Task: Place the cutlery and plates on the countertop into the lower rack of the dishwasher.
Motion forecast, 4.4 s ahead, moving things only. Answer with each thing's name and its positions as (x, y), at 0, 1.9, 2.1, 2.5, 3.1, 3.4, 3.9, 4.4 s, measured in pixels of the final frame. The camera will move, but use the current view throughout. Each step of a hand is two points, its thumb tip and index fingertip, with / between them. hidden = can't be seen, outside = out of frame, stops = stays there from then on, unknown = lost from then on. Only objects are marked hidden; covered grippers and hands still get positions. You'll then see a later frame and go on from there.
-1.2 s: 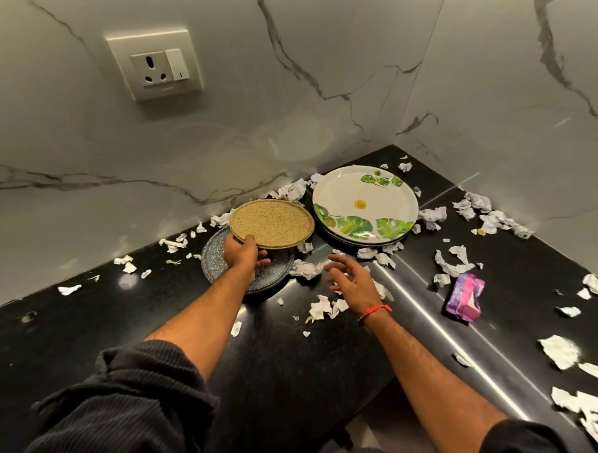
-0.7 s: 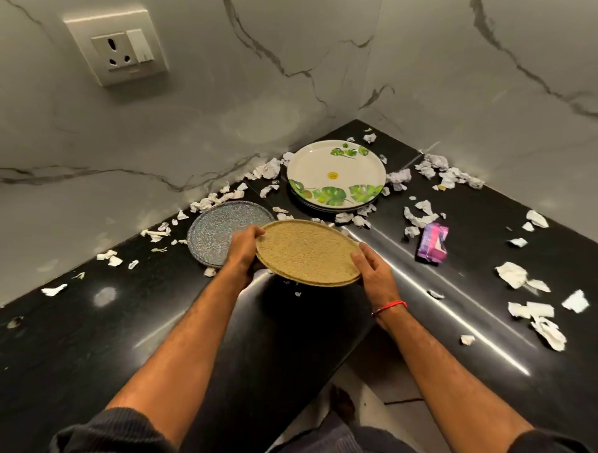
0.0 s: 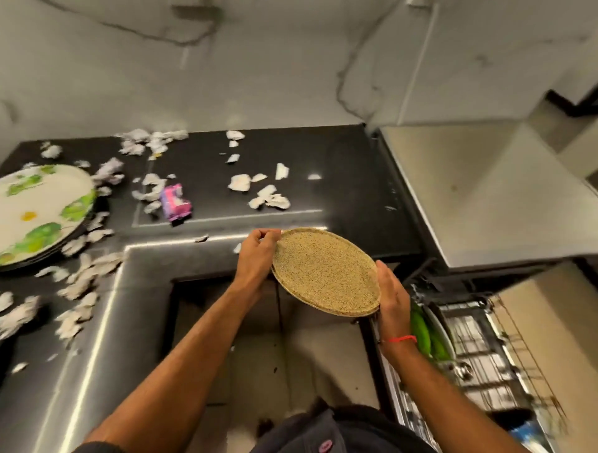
tan speckled plate: (325, 272) (457, 331) (459, 329) (458, 328) (452, 331) stops
left hand: (279, 233)/(282, 237) (450, 304)/(442, 302) (455, 299)/(447, 294) (452, 296)/(442, 292) (446, 300)/(430, 297) (448, 298)/(440, 295) (448, 317)/(445, 307) (380, 299)/(380, 290)
right hand: (380, 269)/(374, 260) (473, 344)/(466, 352) (477, 343)/(469, 351) (478, 340)/(467, 353) (471, 341)/(464, 354) (467, 352)/(476, 362) (472, 351)/(469, 345) (407, 317)/(397, 308)

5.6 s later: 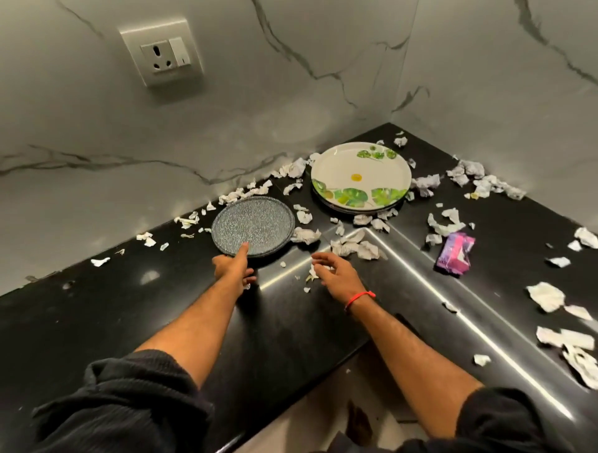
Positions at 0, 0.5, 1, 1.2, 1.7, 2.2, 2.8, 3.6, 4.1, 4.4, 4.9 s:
grey speckled plate: (252, 226) (245, 242) (300, 291) (373, 347) outside hidden outside outside stops
left hand: (247, 243)/(232, 258) (211, 261)/(210, 263) (242, 288)/(253, 285) (313, 324)/(319, 332) outside outside outside outside outside outside (365, 378)/(373, 359)
right hand: (315, 267)/(311, 258) (322, 269)/(317, 261) (363, 318)/(366, 305) (444, 393)/(436, 385) outside unknown

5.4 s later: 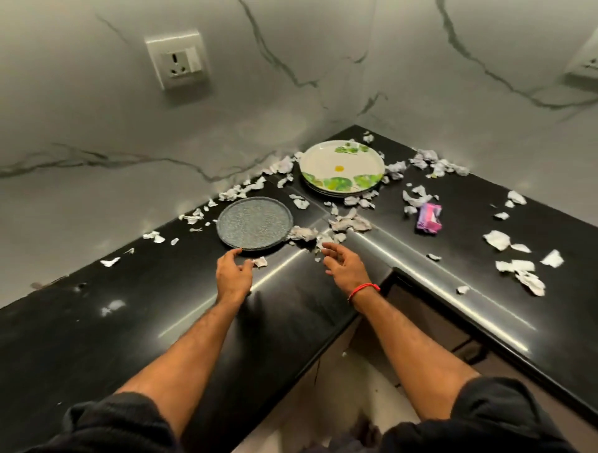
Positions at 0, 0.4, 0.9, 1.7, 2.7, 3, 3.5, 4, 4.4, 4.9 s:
grey speckled plate: (254, 223) (255, 222) (251, 230) (469, 318) outside outside outside outside stops
left hand: (251, 262)/(241, 254) (245, 232)/(240, 253) (233, 247)/(235, 250) (411, 308)/(413, 298) outside outside outside outside outside outside
right hand: (325, 259)/(322, 246) (308, 247)/(302, 237) (321, 251)/(314, 243) (528, 344)/(543, 336) outside outside outside outside outside outside

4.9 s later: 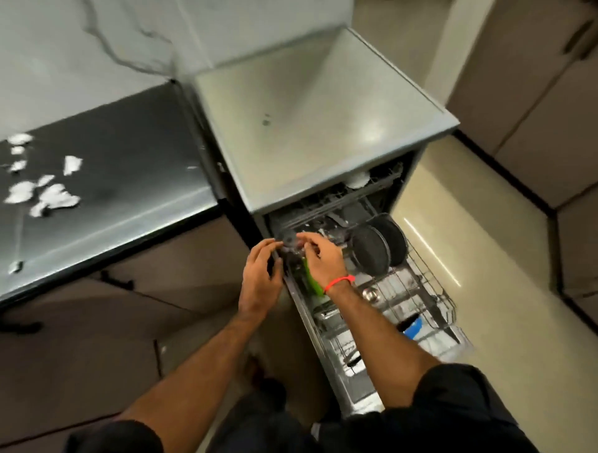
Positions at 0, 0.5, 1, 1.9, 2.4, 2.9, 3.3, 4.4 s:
white plate with green leaves: outside outside outside outside outside outside outside (35, 272)
left hand: (270, 261)/(272, 245) outside outside outside outside outside outside (16, 312)/(5, 304)
right hand: (302, 247)/(291, 241) (59, 260)/(37, 259) outside outside outside outside outside (149, 256)/(146, 240)

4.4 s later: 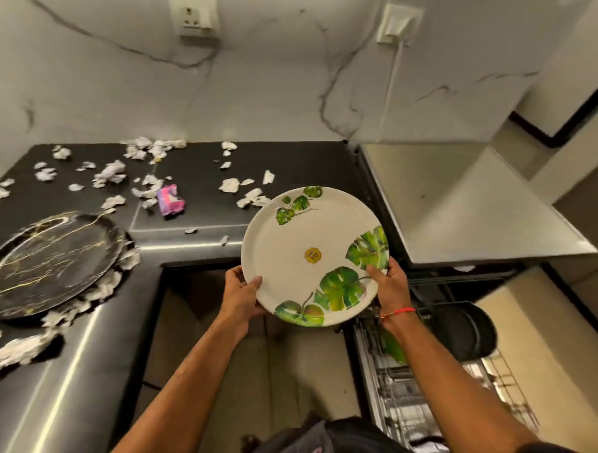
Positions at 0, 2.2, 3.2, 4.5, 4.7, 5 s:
white plate with green leaves: (315, 256) (529, 388) (542, 395) stops
left hand: (264, 279)/(252, 270) (503, 354)/(509, 338) (463, 329)/(469, 316) (26, 339)/(15, 327) (25, 326)/(7, 323) (16, 302)/(3, 318)
right hand: (370, 271)/(370, 258) (563, 440)/(572, 434) (533, 349)/(522, 331) (132, 265)/(113, 259) (130, 255)/(115, 249) (112, 255)/(100, 233)

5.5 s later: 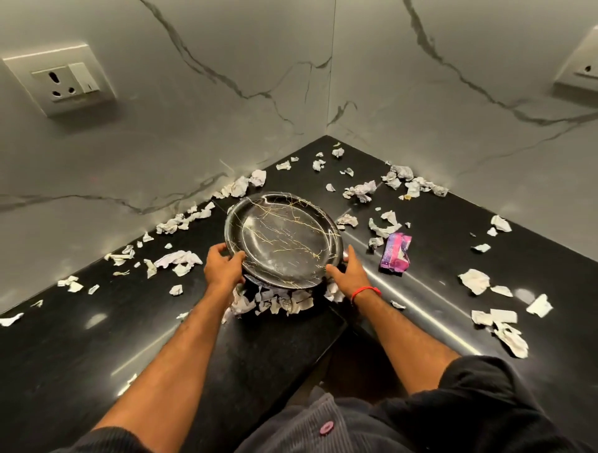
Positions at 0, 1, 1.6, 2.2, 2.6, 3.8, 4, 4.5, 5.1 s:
black plate with gold veins: (284, 240) outside hidden hidden outside outside outside outside outside
left hand: (242, 254)/(229, 249) (406, 401)/(412, 374) outside outside outside outside outside outside outside
right hand: (327, 268)/(345, 247) outside unknown

